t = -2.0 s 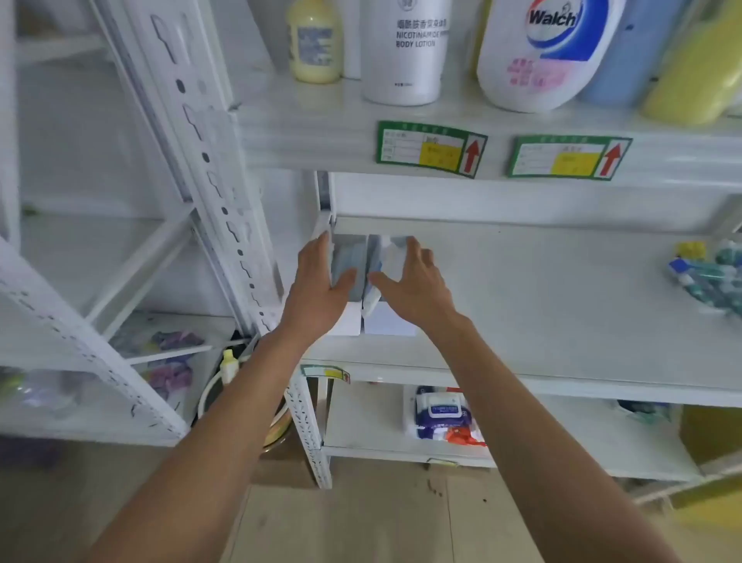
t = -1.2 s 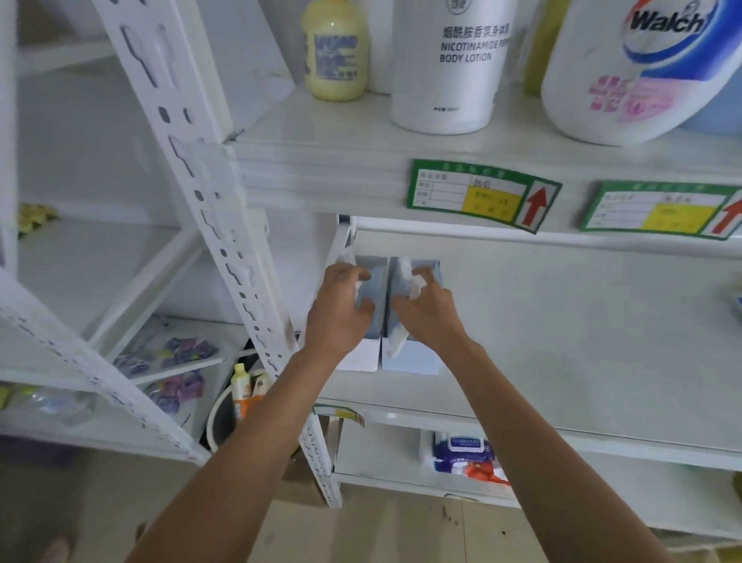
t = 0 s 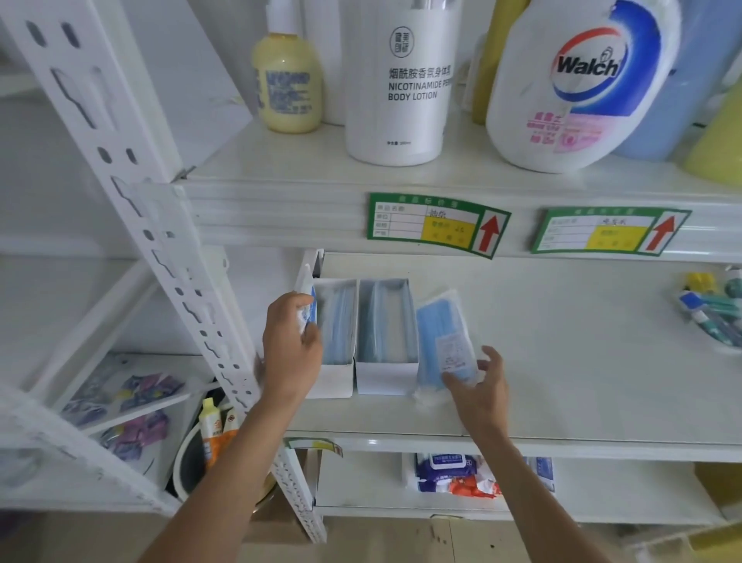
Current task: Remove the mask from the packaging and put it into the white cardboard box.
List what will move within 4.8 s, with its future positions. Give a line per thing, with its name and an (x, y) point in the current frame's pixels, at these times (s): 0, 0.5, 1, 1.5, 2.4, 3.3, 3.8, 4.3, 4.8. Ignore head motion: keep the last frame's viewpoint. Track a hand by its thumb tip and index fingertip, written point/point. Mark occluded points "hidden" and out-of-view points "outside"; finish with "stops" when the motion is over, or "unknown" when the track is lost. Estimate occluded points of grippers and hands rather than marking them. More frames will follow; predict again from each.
white mask pack with blue stripe: (307, 301) (332, 298) (417, 310) (446, 349) (452, 350) stops
bundle of white masks: hidden hidden hidden (318, 306) (318, 306) (311, 317) stops
left hand: (307, 325)/(309, 300) (324, 301)/(320, 276) (390, 323)/(386, 304) (335, 353)/(347, 345) (318, 358)/(323, 356) (319, 359)/(315, 346) (311, 349)/(308, 330) (316, 361)/(312, 357) (308, 360)/(303, 330)
right hand: (443, 371)/(477, 348) (449, 339)/(442, 343) (436, 322)/(441, 308) (469, 363)/(471, 349) (360, 350)/(361, 346) (337, 363)/(332, 353) (337, 365)/(328, 341) (333, 361)/(327, 360) (333, 362)/(330, 357)

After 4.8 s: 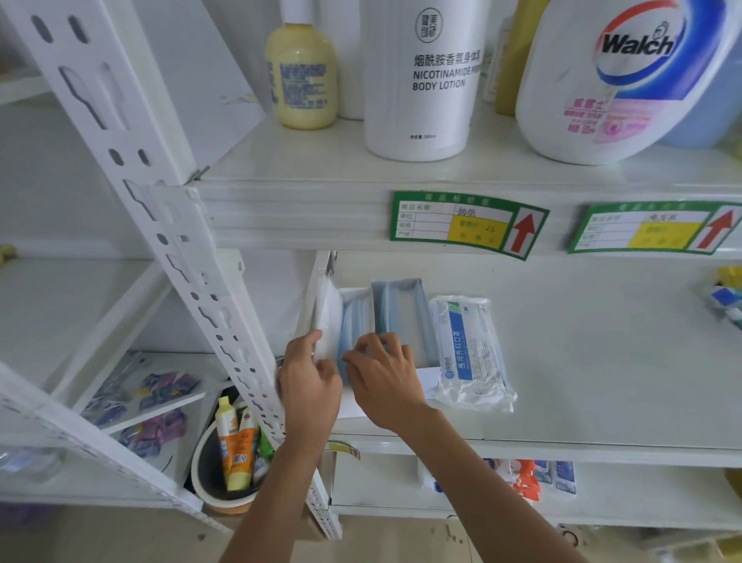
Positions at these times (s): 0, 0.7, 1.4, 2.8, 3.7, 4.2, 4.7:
bundle of white masks: (328, 319) (337, 292) (378, 315) (404, 309) (395, 316) (389, 314) (389, 314)
left hand: (324, 362)/(319, 332) (325, 323)/(322, 284) (353, 333)/(354, 310) (407, 325)/(395, 296) (407, 354)/(402, 336) (401, 362)/(405, 339) (416, 367)/(416, 331)
right hand: (350, 364)/(346, 358) (398, 352)/(386, 344) (409, 325)/(409, 327) (393, 389)/(388, 374) (421, 354)/(425, 330) (417, 342)/(424, 343) (434, 341)/(423, 332)

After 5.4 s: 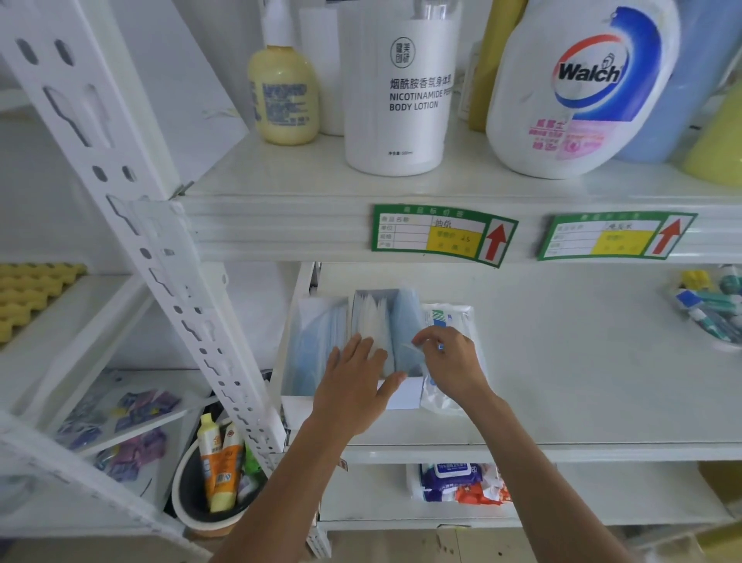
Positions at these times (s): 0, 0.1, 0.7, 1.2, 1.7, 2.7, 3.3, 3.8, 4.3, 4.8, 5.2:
blue wrapped mask: (407, 330) (407, 330) (410, 331) (355, 308) (320, 326) (328, 336) (322, 333) hidden hidden hidden hidden
left hand: (399, 371)/(383, 356) (394, 365)/(377, 355) (388, 367)/(391, 352) (326, 373)/(316, 337) (327, 380)/(316, 346) (329, 378)/(318, 338) (323, 384)/(320, 344) (338, 365)/(318, 364) (322, 372)/(323, 360) (314, 368)/(314, 356) (312, 374)/(303, 340)
right hand: (432, 343)/(414, 344) (418, 344)/(414, 345) (418, 357)/(412, 339) (370, 313)/(359, 293) (321, 350)/(322, 339) (349, 379)/(346, 367) (349, 378)/(346, 362) (342, 376)/(336, 366) (346, 380)/(342, 368) (320, 360)/(336, 349) (329, 375)/(325, 330)

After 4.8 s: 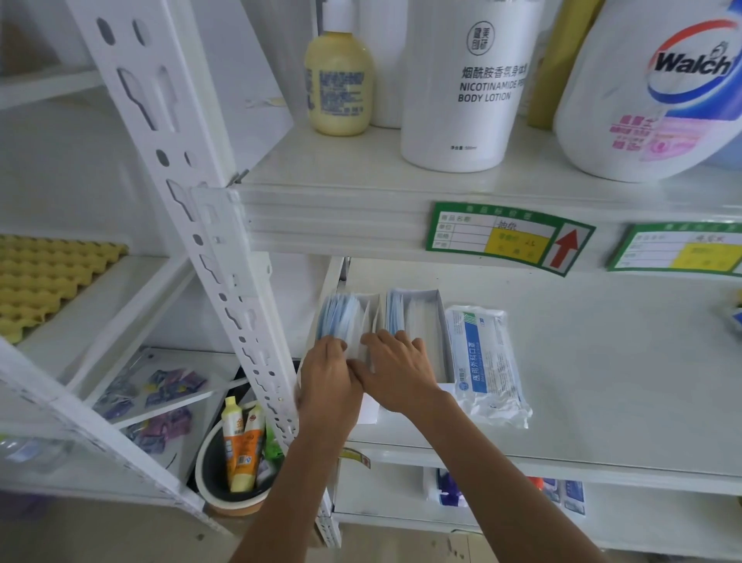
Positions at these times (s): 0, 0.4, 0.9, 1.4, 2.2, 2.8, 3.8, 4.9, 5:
white wrapped mask: (373, 320) (370, 320) (372, 327) (401, 329) (494, 327) (482, 333) (475, 331) (433, 321) (431, 316)
left hand: (343, 363)/(344, 351) (341, 369)/(333, 334) (338, 373)/(340, 351) (357, 368)/(352, 342) (415, 366)/(415, 330) (403, 363)/(407, 328) (409, 354)/(406, 353) (407, 344)/(396, 344) (414, 346)/(402, 345)
right hand: (350, 356)/(365, 345) (357, 371)/(356, 325) (373, 365)/(362, 351) (423, 340)/(412, 323) (513, 350)/(508, 330) (495, 360)/(487, 336) (485, 358)/(479, 334) (427, 335)/(414, 314) (409, 337)/(406, 303)

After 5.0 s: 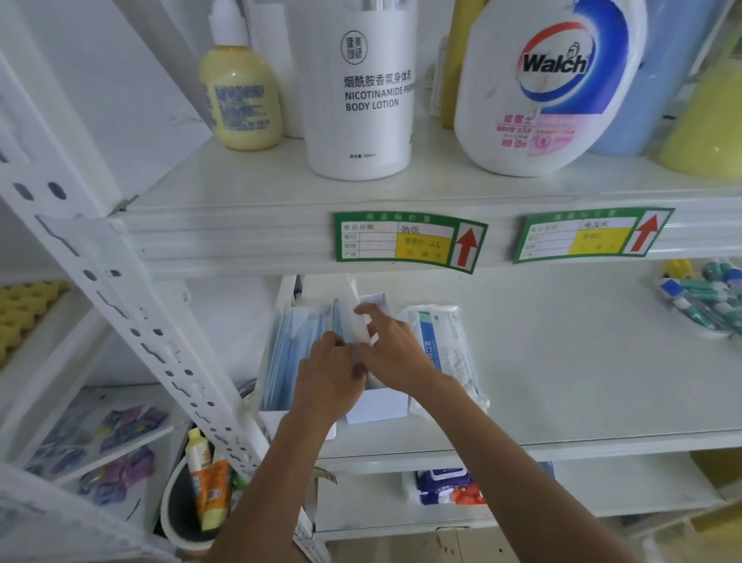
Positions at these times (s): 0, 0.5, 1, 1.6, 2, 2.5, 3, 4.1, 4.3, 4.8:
bundle of blue masks: (340, 319) (340, 322) (342, 321) (359, 340) (351, 340) (345, 335) (341, 333) (347, 342) (352, 344) (364, 336)
left hand: (367, 352)/(357, 353) (355, 361)/(350, 354) (350, 357)/(351, 335) (350, 370)/(348, 350) (347, 365)/(347, 354) (345, 362)/(343, 349) (344, 357)/(345, 349) (328, 370)/(334, 327) (313, 379)/(322, 343) (321, 380)/(318, 376)
right hand: (360, 344)/(355, 310) (367, 357)/(368, 313) (350, 349)/(360, 313) (378, 357)/(377, 336) (363, 345)/(364, 346) (373, 369)/(357, 341) (354, 349)/(360, 352) (348, 349)/(359, 358) (360, 352)/(369, 363) (379, 333)/(389, 347)

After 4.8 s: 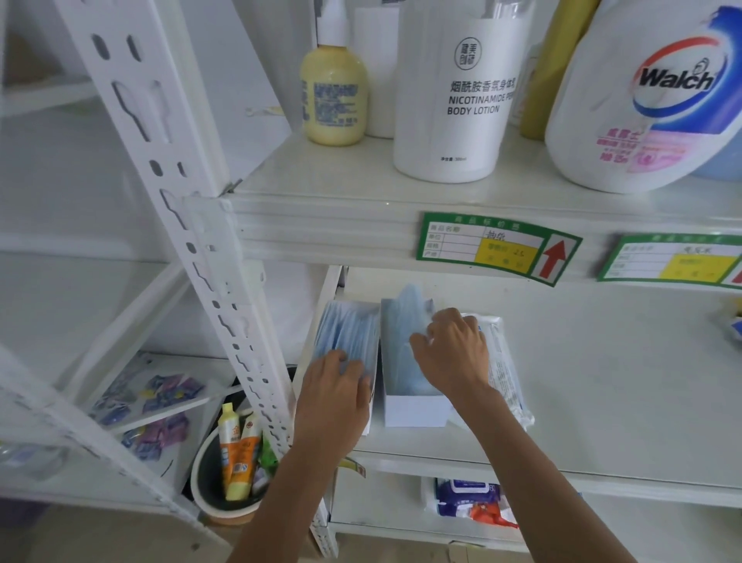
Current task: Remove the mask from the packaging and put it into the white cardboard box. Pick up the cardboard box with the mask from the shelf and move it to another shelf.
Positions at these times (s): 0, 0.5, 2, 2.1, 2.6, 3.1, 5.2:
white cardboard box of blue masks: (344, 366) (344, 366) (344, 366) (344, 366) (344, 366) (344, 366) (363, 425)
bundle of blue masks: (408, 337) (376, 326) (340, 334) (341, 333) (347, 342) (347, 335) (358, 411)
left hand: (363, 374)/(359, 369) (362, 377)/(359, 326) (346, 375)/(335, 347) (346, 377)/(334, 348) (351, 375)/(335, 331) (362, 388)/(355, 358) (369, 436)/(323, 432)
right hand: (424, 336)/(432, 351) (409, 305)/(427, 323) (351, 351)/(337, 361) (348, 349)/(340, 355) (365, 315)/(350, 334) (353, 348)/(351, 337) unknown

